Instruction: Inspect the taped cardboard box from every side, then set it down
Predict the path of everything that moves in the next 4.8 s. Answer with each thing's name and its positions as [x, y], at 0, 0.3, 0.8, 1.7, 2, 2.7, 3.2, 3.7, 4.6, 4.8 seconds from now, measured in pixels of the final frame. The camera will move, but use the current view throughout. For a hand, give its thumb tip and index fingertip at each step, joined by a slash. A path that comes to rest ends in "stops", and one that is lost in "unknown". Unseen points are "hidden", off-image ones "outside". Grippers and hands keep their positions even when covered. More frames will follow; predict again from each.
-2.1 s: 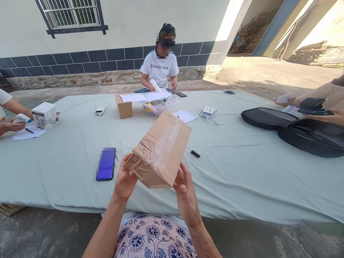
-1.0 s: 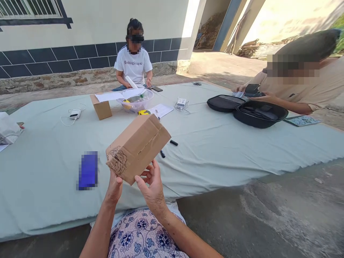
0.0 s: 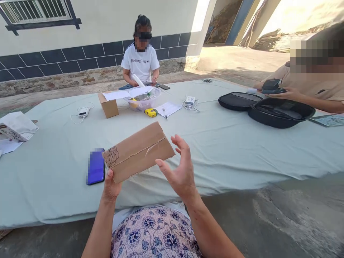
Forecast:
taped cardboard box with black scribbles: [138, 153] [138, 154] [140, 157] [137, 158] [135, 157] [137, 158] [136, 159] [135, 159] [133, 155] [132, 155]
left hand: [110, 167]/[116, 153] [112, 169]/[115, 152] [111, 166]/[114, 150] [108, 167]/[111, 151] [106, 165]/[111, 150] [105, 165]/[111, 150] [104, 165]/[110, 149] [103, 163]/[110, 151] [110, 159]/[106, 150] [107, 158]/[106, 150]
right hand: [156, 157]/[173, 136] [150, 150]/[170, 130] [170, 147]/[170, 136] [156, 156]/[172, 134] [150, 159]/[170, 134] [158, 156]/[169, 138] [155, 158]/[168, 142] [168, 153]/[168, 145] [166, 156]/[164, 152] [170, 156]/[166, 151]

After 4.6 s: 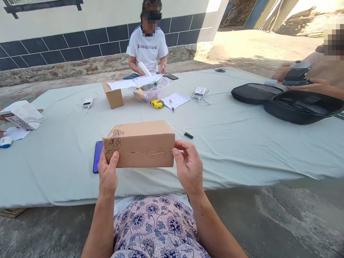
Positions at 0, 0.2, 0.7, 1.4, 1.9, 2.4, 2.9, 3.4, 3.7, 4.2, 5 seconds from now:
taped cardboard box with black scribbles: [140, 145] [138, 145] [145, 152] [152, 153] [145, 153] [145, 147] [143, 148] [144, 149] [147, 151] [141, 148] [140, 152]
left hand: [116, 149]/[111, 140] [112, 148]/[111, 140] [115, 151]/[116, 143] [130, 152]/[124, 142] [141, 154]/[126, 143] [144, 155]/[119, 143] [136, 154]/[119, 140] [125, 153]/[116, 139] [141, 156]/[118, 139] [144, 158]/[109, 139] [122, 152]/[112, 140]
right hand: [175, 148]/[172, 144] [179, 148]/[175, 143] [154, 159]/[179, 124] [172, 146]/[175, 135] [166, 157]/[169, 143] [153, 155]/[171, 143] [161, 157]/[168, 145] [167, 156]/[168, 141] [151, 157]/[170, 136] [164, 157]/[165, 141] [161, 161]/[164, 147]

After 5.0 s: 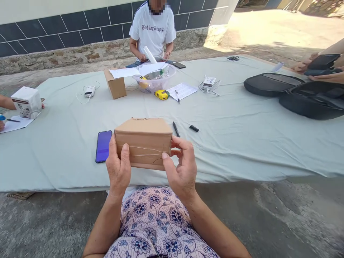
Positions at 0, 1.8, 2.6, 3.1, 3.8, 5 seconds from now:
taped cardboard box with black scribbles: [144, 143] [157, 143] [150, 139] [153, 142] [151, 134] [147, 142]
left hand: [125, 143]/[114, 130] [116, 141]/[130, 133] [121, 143]/[121, 131] [128, 146]/[125, 132] [134, 155]/[119, 132] [118, 141]/[117, 131]
right hand: [166, 153]/[169, 139] [181, 140]/[183, 130] [180, 144]/[182, 135] [186, 138]/[183, 133] [169, 147]/[185, 122] [179, 137]/[178, 128]

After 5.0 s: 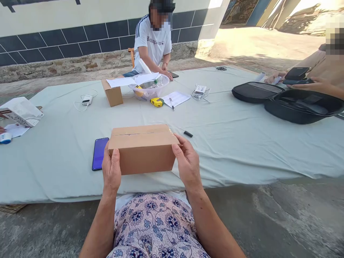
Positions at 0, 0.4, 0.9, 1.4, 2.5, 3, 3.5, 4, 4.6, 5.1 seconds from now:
taped cardboard box with black scribbles: [143, 148] [145, 154] [146, 156] [140, 151] [153, 137] [150, 129] [145, 143] [148, 144] [149, 142] [145, 145]
left hand: [115, 148]/[115, 138] [129, 148]/[115, 144] [134, 149]/[115, 140] [118, 144]/[112, 140] [138, 158]/[122, 135] [124, 149]/[123, 142] [118, 145]/[127, 141] [129, 147]/[131, 145] [132, 150]/[134, 144] [121, 147]/[133, 143]
right hand: [173, 143]/[172, 134] [173, 148]/[172, 140] [171, 149]/[171, 141] [171, 147]/[165, 137] [184, 142]/[179, 146] [182, 145]/[179, 138] [171, 158]/[167, 149] [170, 159]/[165, 152] [169, 160]/[165, 156] [167, 165]/[165, 156]

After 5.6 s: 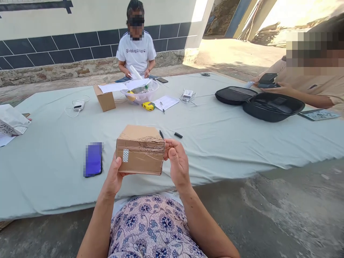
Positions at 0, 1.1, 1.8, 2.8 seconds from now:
taped cardboard box with black scribbles: [141, 150] hidden [140, 149] [143, 142]
right hand: [168, 149]/[165, 142] [155, 150]/[165, 131] [151, 160]/[150, 147] [152, 153]/[158, 141]

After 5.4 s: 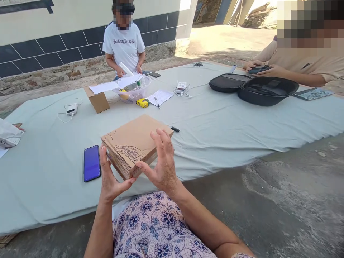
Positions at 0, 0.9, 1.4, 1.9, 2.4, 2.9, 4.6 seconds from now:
taped cardboard box with black scribbles: [135, 145] [135, 155] [127, 149] [136, 141] [131, 142] [127, 142] [129, 148]
right hand: [134, 161]/[150, 132] [166, 139]/[159, 131] [159, 152]/[153, 134] [156, 148]/[162, 130] [155, 151]/[167, 133] [150, 154]/[150, 150] unknown

